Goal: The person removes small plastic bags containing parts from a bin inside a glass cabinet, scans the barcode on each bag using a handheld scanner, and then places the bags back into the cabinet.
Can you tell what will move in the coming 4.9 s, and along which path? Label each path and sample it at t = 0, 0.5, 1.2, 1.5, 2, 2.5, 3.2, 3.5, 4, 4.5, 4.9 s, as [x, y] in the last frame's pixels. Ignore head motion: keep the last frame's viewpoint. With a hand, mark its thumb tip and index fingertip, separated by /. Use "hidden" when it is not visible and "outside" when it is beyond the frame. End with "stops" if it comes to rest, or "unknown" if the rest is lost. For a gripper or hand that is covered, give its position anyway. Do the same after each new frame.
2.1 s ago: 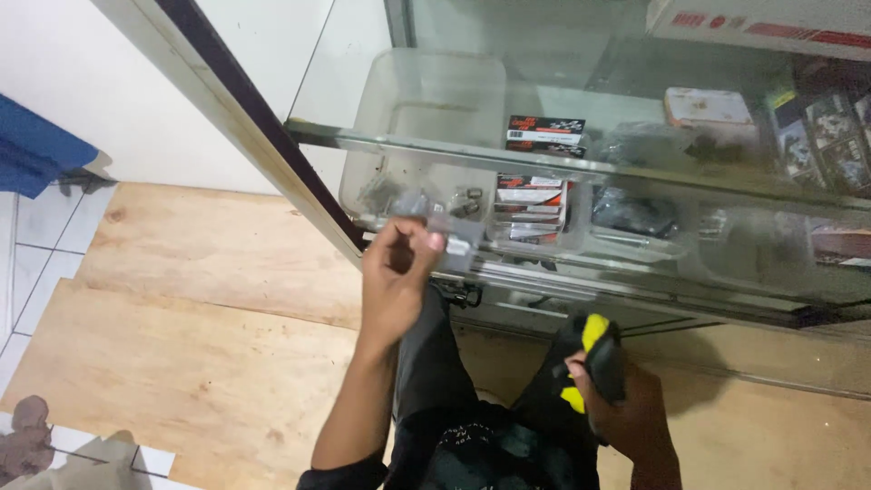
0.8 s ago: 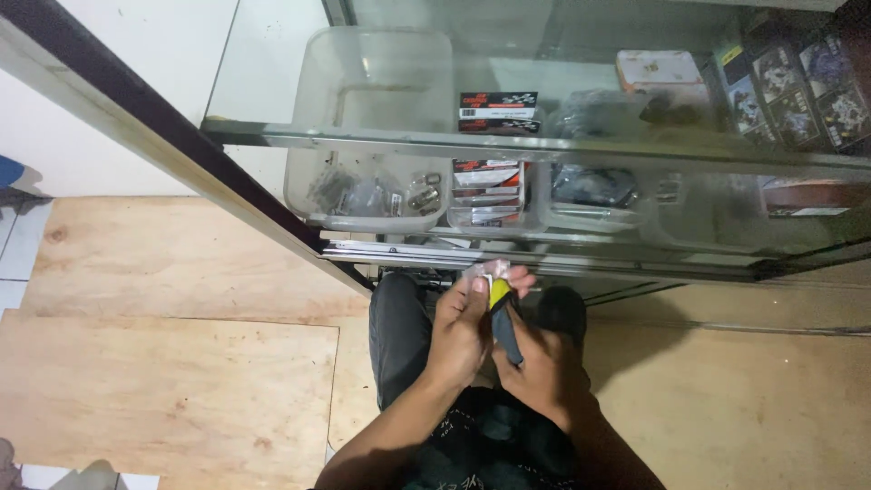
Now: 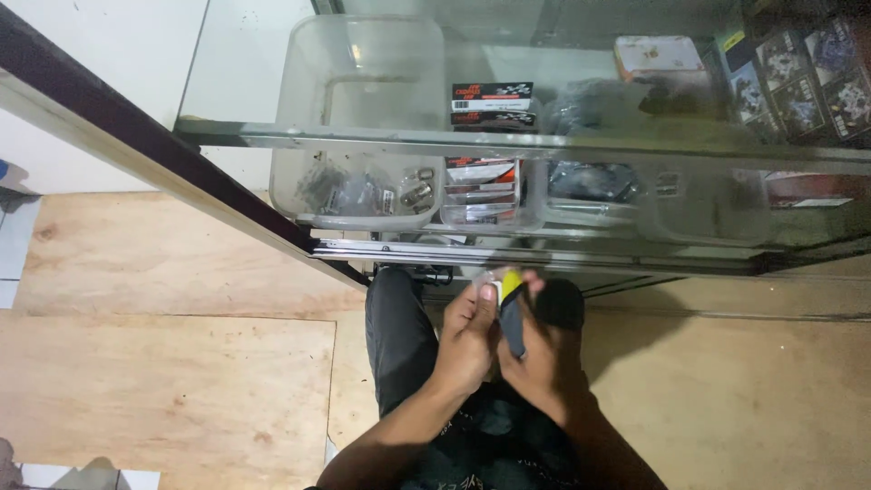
yellow and dark gray cloth: [512, 310] [528, 301] [516, 303] [513, 302] [500, 319] [490, 316] [486, 309] [487, 300] [504, 305] [541, 324] [545, 333]
small clear bag of parts with barcode label: [493, 286] [503, 292] [495, 286] [492, 284] [503, 282] [498, 276] [503, 275] [506, 276] [484, 272] [506, 321] [511, 335]
left hand: [490, 287]/[517, 268] [503, 293]/[530, 283] [499, 293]/[531, 283] [495, 289]/[531, 279] [473, 274]/[522, 267] [451, 267]/[525, 262] [441, 267]/[506, 250] [438, 265]/[510, 254] [448, 258]/[493, 248] [514, 313]/[533, 299] [515, 329]/[532, 322]
right hand: [507, 333]/[508, 288] [515, 332]/[535, 272] [511, 343]/[516, 280] [502, 338]/[510, 279] [502, 338]/[495, 291] [496, 351]/[493, 297] [487, 349]/[482, 305] [492, 338]/[488, 277] [511, 348]/[508, 291] [564, 348]/[549, 332] [557, 366]/[531, 347]

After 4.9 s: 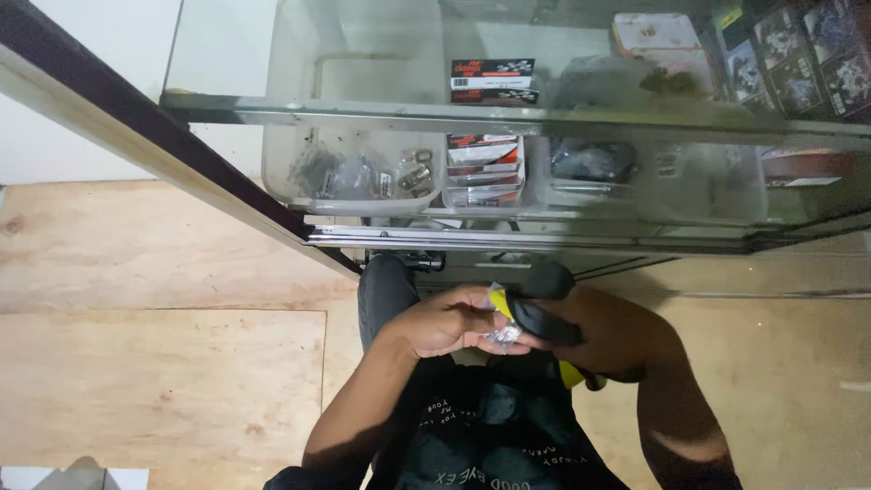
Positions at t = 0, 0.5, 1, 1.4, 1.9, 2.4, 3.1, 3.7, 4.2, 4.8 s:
yellow and dark gray cloth: [536, 320] [534, 321] [547, 328] [544, 327] [534, 322] [529, 323] [524, 319] [518, 334] [535, 344] [561, 332]
small clear bag of parts with barcode label: [502, 323] [498, 321] [497, 315] [503, 323] [498, 313] [504, 322] [492, 321] [515, 295] [510, 298] [512, 290]
left hand: [506, 316]/[524, 309] [503, 320]/[531, 312] [503, 314]/[535, 292] [494, 311]/[514, 298] [504, 335]/[523, 274] [511, 328]/[526, 248] [494, 270]/[517, 256] [503, 275]/[533, 271] [503, 271]/[535, 266] [490, 263]/[524, 256]
right hand: [548, 352]/[522, 334] [552, 350]/[527, 317] [556, 360]/[545, 333] [556, 348]/[550, 344] [555, 344]/[550, 339] [538, 353]/[530, 343] [517, 344]/[514, 335] [509, 350]/[516, 353] [534, 360]/[558, 364] [558, 350]/[573, 360]

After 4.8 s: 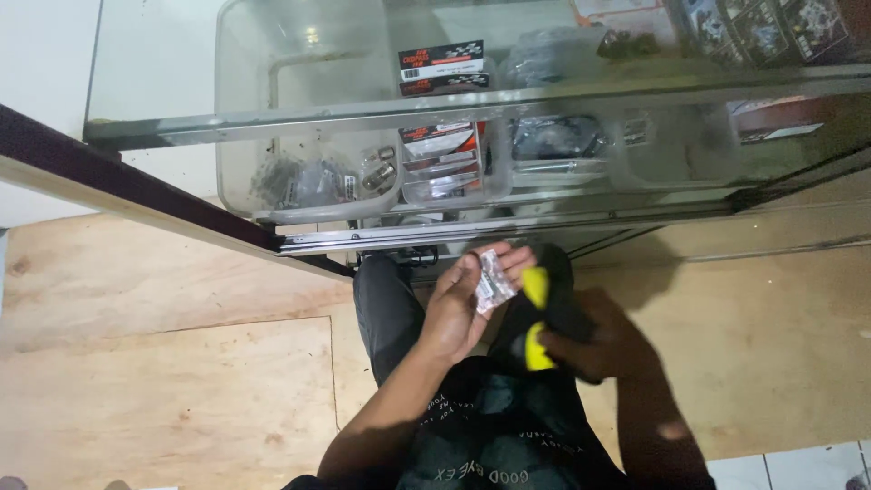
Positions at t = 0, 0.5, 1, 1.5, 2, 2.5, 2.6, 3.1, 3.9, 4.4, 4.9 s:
yellow and dark gray cloth: [548, 317] [539, 331] [543, 324] [547, 324] [537, 302] [498, 310] [500, 313] [517, 327] [490, 331] stops
small clear bag of parts with barcode label: [493, 280] [480, 272] [473, 267] [516, 298] [487, 278] [486, 265] [490, 265] [482, 278] [492, 291] [484, 302] [472, 319]
left hand: [467, 256]/[503, 244] [450, 254]/[490, 242] [447, 261]/[484, 245] [533, 342]/[550, 315] [461, 273]/[489, 239] [461, 269]/[492, 235] [463, 268]/[493, 234] [456, 270]/[493, 241] [440, 277]/[506, 276] [453, 290]/[493, 279] [460, 294]/[485, 286]
right hand: [546, 336]/[563, 345] [533, 353]/[552, 358] [526, 325]/[535, 326] [541, 310]/[544, 293] [510, 321]/[519, 297] [508, 350]/[488, 291] [510, 352]/[494, 301] [531, 367]/[517, 347] [510, 366]/[484, 325] [509, 368]/[482, 319] [503, 367]/[483, 316]

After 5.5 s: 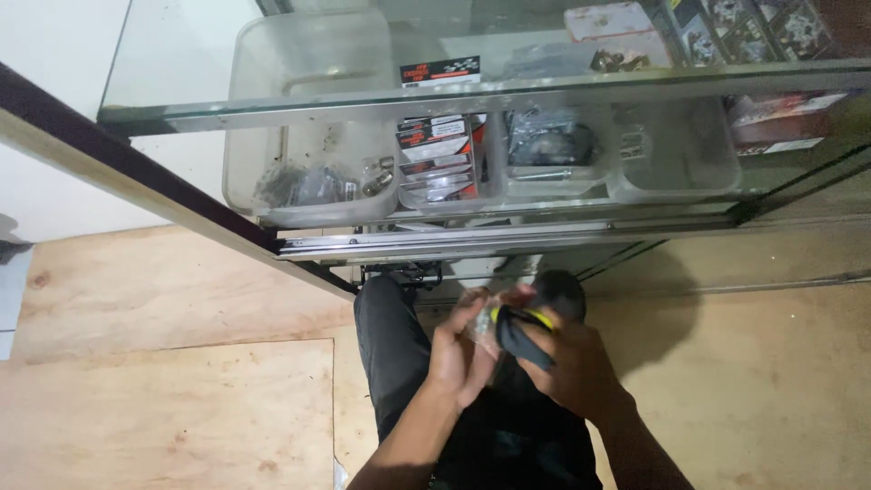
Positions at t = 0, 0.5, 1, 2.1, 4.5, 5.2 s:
yellow and dark gray cloth: [523, 335] [572, 323] [654, 318] [666, 338] [548, 326] [559, 340]
small clear bag of parts with barcode label: [486, 324] [527, 303] [609, 242] hidden hidden hidden
left hand: [477, 303]/[483, 300] [545, 322]/[525, 266] [613, 255]/[630, 248] [602, 145]/[607, 146] unknown
right hand: [523, 357]/[510, 327] [585, 347]/[568, 315] [638, 306]/[663, 300] [661, 330]/[676, 311] [550, 317]/[563, 297] [561, 328]/[574, 311]

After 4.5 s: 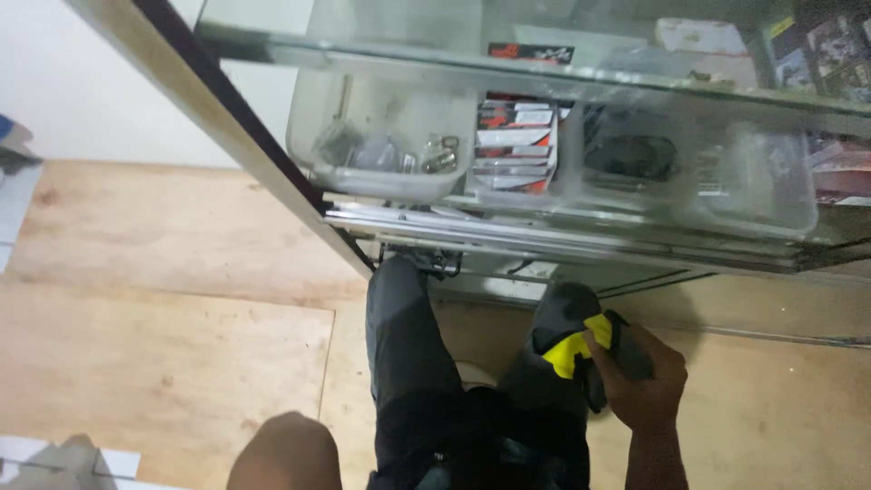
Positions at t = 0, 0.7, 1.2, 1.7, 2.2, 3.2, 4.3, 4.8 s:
yellow and dark gray cloth: [588, 350] [596, 366] [605, 369] [569, 366] [540, 343] [546, 340] [564, 375] [516, 388]
small clear bag of parts with barcode label: hidden hidden hidden [497, 304] [514, 316] [522, 341] [511, 319] [527, 326]
right hand: [592, 342]/[609, 323] [601, 355]/[618, 339] [608, 360]/[627, 338] [562, 373]/[575, 345] [526, 364]/[529, 337] [535, 365]/[535, 336] [551, 403]/[551, 398] [517, 377]/[502, 349]

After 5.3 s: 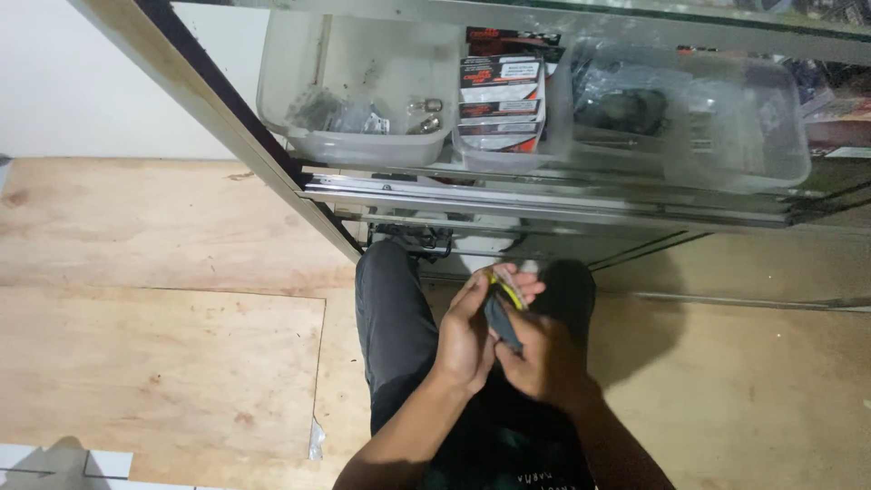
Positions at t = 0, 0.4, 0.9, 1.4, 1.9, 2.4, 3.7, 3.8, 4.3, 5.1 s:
yellow and dark gray cloth: [504, 316] [520, 372] [503, 367] [508, 317] [509, 340] [525, 344] [523, 303] [522, 299] [528, 289] [511, 354]
small clear bag of parts with barcode label: [508, 280] [493, 285] [503, 293] [488, 289] [499, 295] [504, 299] [506, 304] [504, 301] [509, 287] [510, 283]
left hand: [482, 277]/[515, 266] [455, 265]/[504, 258] [451, 264]/[509, 267] [467, 268]/[497, 256] [480, 271]/[519, 278] [491, 275]/[530, 277] [498, 278]/[520, 275] [497, 276]/[525, 262] [489, 273]/[520, 261] [477, 257]/[513, 246]
right hand: [507, 350]/[496, 327] [516, 378]/[509, 349] [500, 379]/[486, 346] [508, 352]/[504, 334] [523, 357]/[517, 351] [528, 361]/[533, 356] [520, 334]/[513, 300] [522, 328]/[515, 293] [521, 325]/[520, 281] [500, 369]/[499, 356]

